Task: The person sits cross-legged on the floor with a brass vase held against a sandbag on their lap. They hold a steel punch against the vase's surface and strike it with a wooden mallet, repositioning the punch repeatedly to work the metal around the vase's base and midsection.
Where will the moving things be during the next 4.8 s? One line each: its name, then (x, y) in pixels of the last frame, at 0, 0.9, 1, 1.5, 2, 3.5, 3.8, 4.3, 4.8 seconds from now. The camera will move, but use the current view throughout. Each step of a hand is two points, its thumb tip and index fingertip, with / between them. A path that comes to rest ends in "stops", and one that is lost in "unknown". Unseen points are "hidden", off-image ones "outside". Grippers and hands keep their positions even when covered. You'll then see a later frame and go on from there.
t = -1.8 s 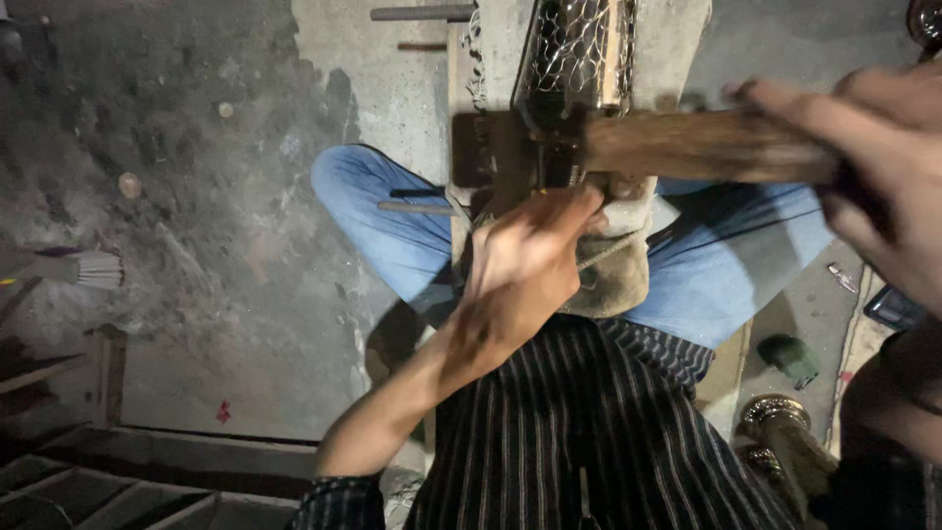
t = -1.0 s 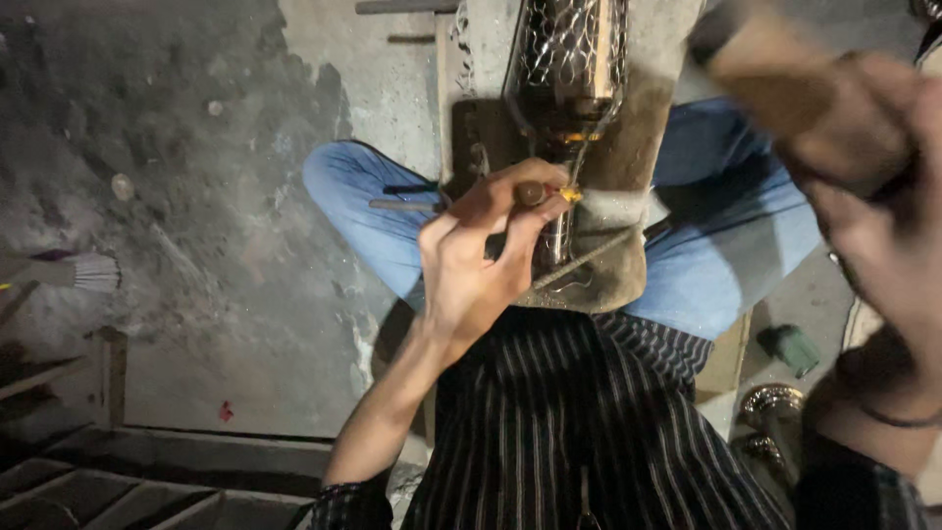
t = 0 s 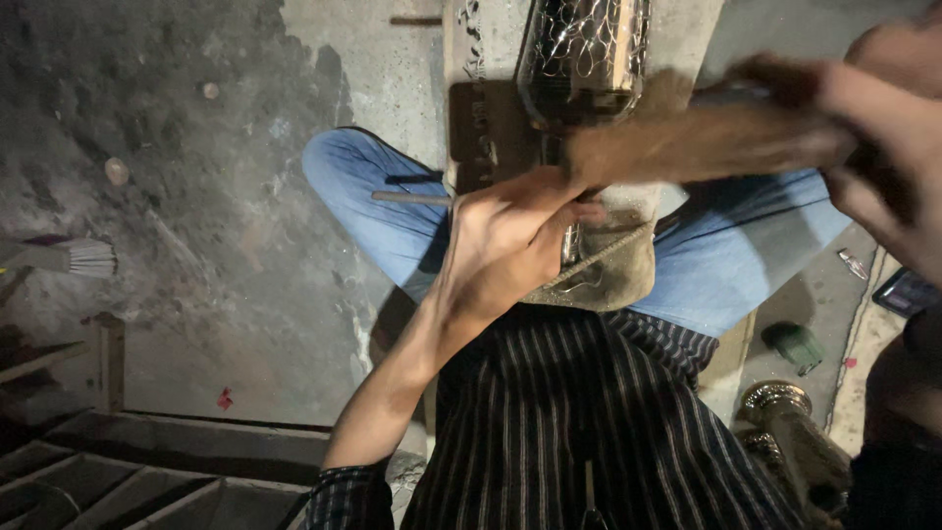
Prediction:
wooden mallet: (729, 143) (839, 77) (867, 78) (769, 80) (778, 59) (640, 126) (701, 106) (838, 62) (769, 115)
steel punch: (583, 194) (633, 163) (635, 162) (625, 169) (573, 182) (564, 185) (531, 153) (600, 166) (608, 172)
left hand: (581, 200)/(586, 171) (601, 180)/(642, 138) (596, 181)/(641, 139) (574, 181)/(620, 142) (562, 201)/(571, 175) (548, 197)/(568, 192) (541, 167)/(550, 155) (584, 182)/(607, 140) (592, 200)/(605, 166)
right hand: (812, 143)/(784, 65) (785, 137)/(836, 100) (798, 133)/(830, 108) (759, 130)/(764, 55) (795, 156)/(749, 70) (743, 136)/(651, 36) (762, 163)/(730, 48) (755, 150)/(828, 119) (797, 172)/(790, 108)

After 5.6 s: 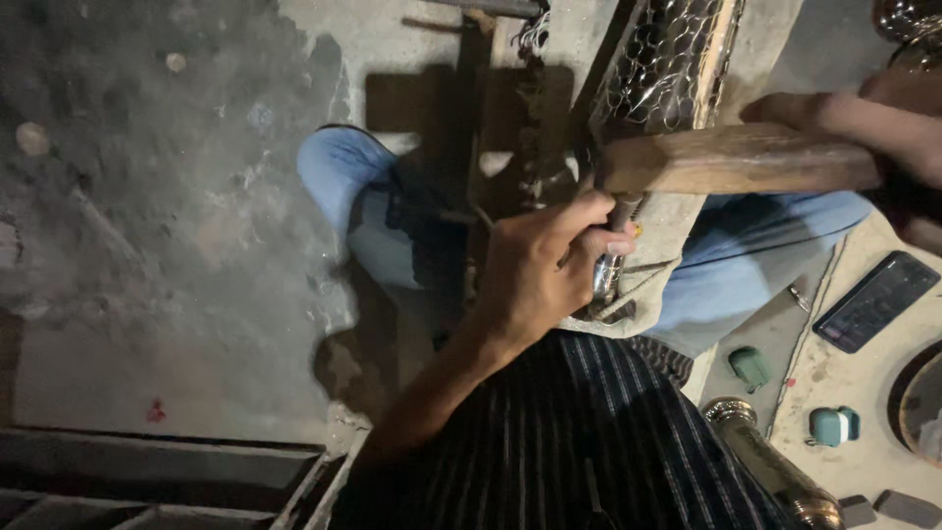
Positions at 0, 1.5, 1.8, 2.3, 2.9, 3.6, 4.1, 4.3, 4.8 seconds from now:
wooden mallet: (758, 159) (684, 157) (736, 131) (917, 81) (868, 115) (668, 142) (661, 142) (651, 72) (753, 21)
steel punch: (621, 215) (596, 214) (616, 208) (631, 207) (619, 206) (574, 205) (557, 203) (555, 198) (549, 198)
left hand: (613, 224)/(621, 211) (594, 223)/(597, 224) (606, 222)/(616, 215) (617, 213)/(624, 205) (603, 222)/(608, 217) (576, 214)/(581, 210) (573, 216)/(569, 211) (569, 208)/(564, 205) (562, 206)/(557, 203)
right hand: (808, 174)/(777, 115) (788, 175)/(702, 89) (781, 160)/(727, 88) (847, 154)/(820, 137) (769, 178)/(725, 97) (733, 136)/(631, 46) (788, 165)/(689, 92) (700, 114)/(649, 20) (705, 129)/(649, 47)

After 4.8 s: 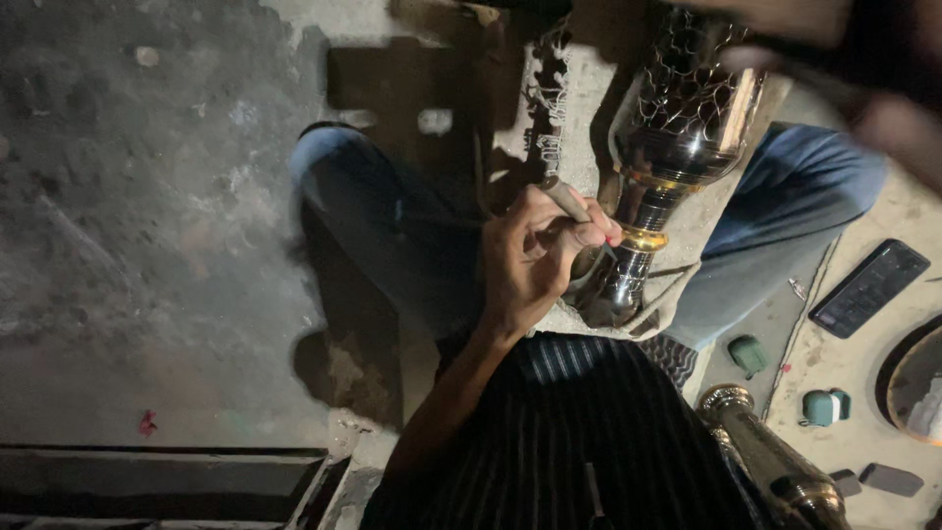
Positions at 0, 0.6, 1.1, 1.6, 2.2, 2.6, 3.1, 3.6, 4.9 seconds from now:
wooden mallet: (810, 29) (685, 134) (748, 100) (695, 160) (615, 31) (662, 45) outside (840, 246) (820, 221)
steel punch: (577, 212) (598, 213) (599, 207) (600, 210) (566, 197) (562, 202) (615, 183) (818, 213) (822, 211)
left hand: (591, 221)/(585, 217) (602, 223)/(606, 230) (587, 226)/(604, 238) (589, 226)/(603, 237) (584, 215)/(580, 210) (581, 219)/(574, 209) (631, 209)/(618, 178) (765, 192)/(872, 180) (781, 209)/(827, 197)
right hand: (747, 141)/(691, 54) (764, 151)/(672, 83) (785, 165)/(716, 48) (795, 171)/(705, 73) (745, 93)/(650, 37) (787, 106)/(819, 80) (841, 161)/outside (783, 253)/(822, 238) (758, 245)/(850, 207)

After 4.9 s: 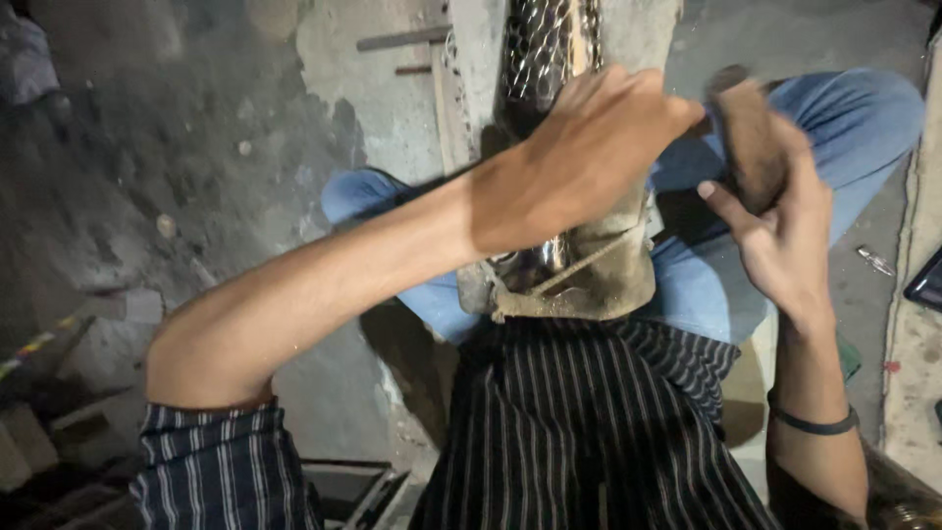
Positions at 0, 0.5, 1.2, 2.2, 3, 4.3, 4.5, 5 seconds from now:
wooden mallet: (751, 147) (782, 165) (777, 135) (760, 113) (905, 144) (875, 122) (873, 159) (879, 125)
steel punch: (692, 128) (684, 130) (692, 124) (616, 127) (659, 122) (663, 137) (659, 135) (646, 130)
left hand: (651, 136)/(691, 112) (634, 143)/(704, 99) (629, 125)/(689, 88) (560, 153)/(612, 113) (607, 119)/(669, 90) (610, 123)/(680, 101) (616, 123)/(682, 96) (603, 125)/(652, 93)
right hand: (707, 190)/(762, 123) (707, 201)/(774, 150) (730, 173)/(808, 103) (849, 187)/(820, 71) (796, 165)/(838, 102) (776, 165)/(820, 151) (809, 153)/(877, 121) (814, 159)/(840, 131)

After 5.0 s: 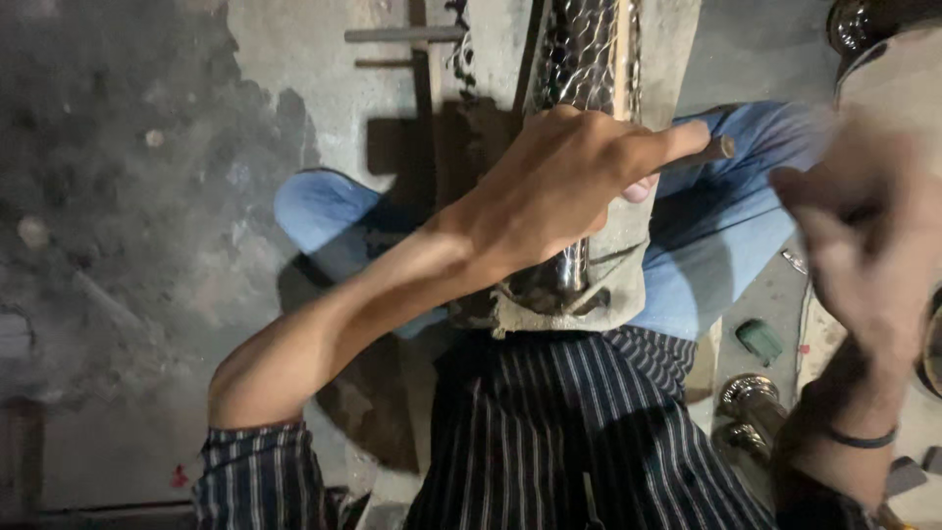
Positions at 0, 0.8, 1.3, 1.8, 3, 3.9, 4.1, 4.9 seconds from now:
wooden mallet: (868, 162) (916, 102) (787, 135) (887, 192) (874, 187) (842, 28) (845, 66) (858, 211)
steel punch: (689, 156) (629, 151) (648, 160) (690, 181) (663, 177) (575, 154) (589, 157) (660, 207)
left hand: (645, 148)/(698, 122) (594, 169)/(630, 136) (589, 175)/(652, 138) (637, 173)/(720, 149) (607, 177)/(666, 152) (569, 185)/(576, 148) (574, 191)/(579, 152) (621, 201)/(674, 187)
right hand: (813, 187)/(834, 164) (893, 143)/(878, 136) (883, 163)/(871, 149) (780, 195)/(898, 140) (850, 203)/(848, 186) (738, 72)/(742, 62) (765, 128)/(766, 119) (801, 248)/(814, 212)

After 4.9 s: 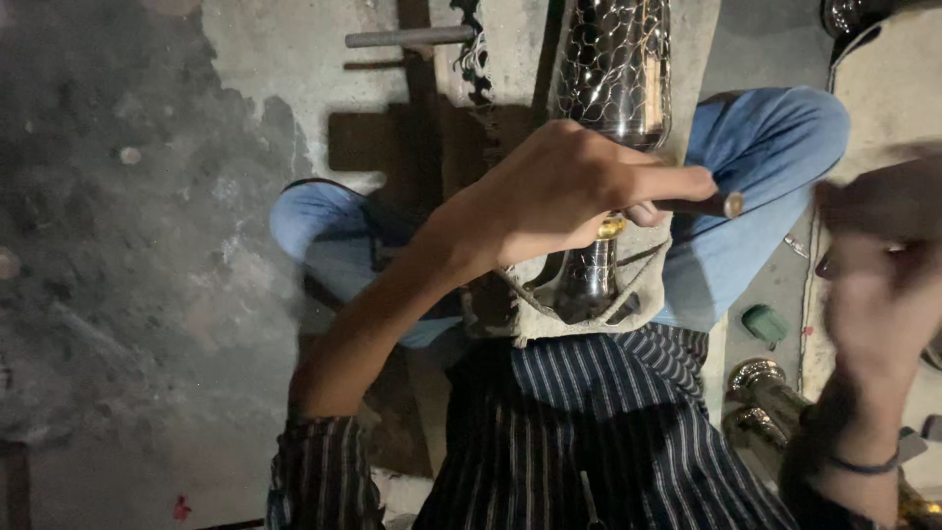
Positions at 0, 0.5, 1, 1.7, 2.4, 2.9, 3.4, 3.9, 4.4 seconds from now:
wooden mallet: (890, 199) (836, 166) hidden hidden outside (821, 61) (893, 98) (809, 111) (734, 123)
steel punch: (695, 205) (646, 158) (652, 161) (604, 167) (561, 163) (621, 169) (607, 182) (597, 174) (549, 177)
left hand: (651, 200)/(710, 184) (639, 176)/(668, 144) (627, 173)/(663, 132) (597, 184)/(613, 149) (569, 167)/(573, 154) (618, 194)/(619, 154) (604, 180)/(620, 172) (580, 204)/(603, 177) (507, 217)/(579, 185)
right hand: (831, 237)/(845, 202) (746, 163)/(789, 143) (782, 176)/(827, 134) (777, 148)/(806, 100) (730, 59)/outside (781, 110)/(798, 49) (819, 166)/(837, 115) (764, 92)/(771, 31) (778, 126)/(776, 71)

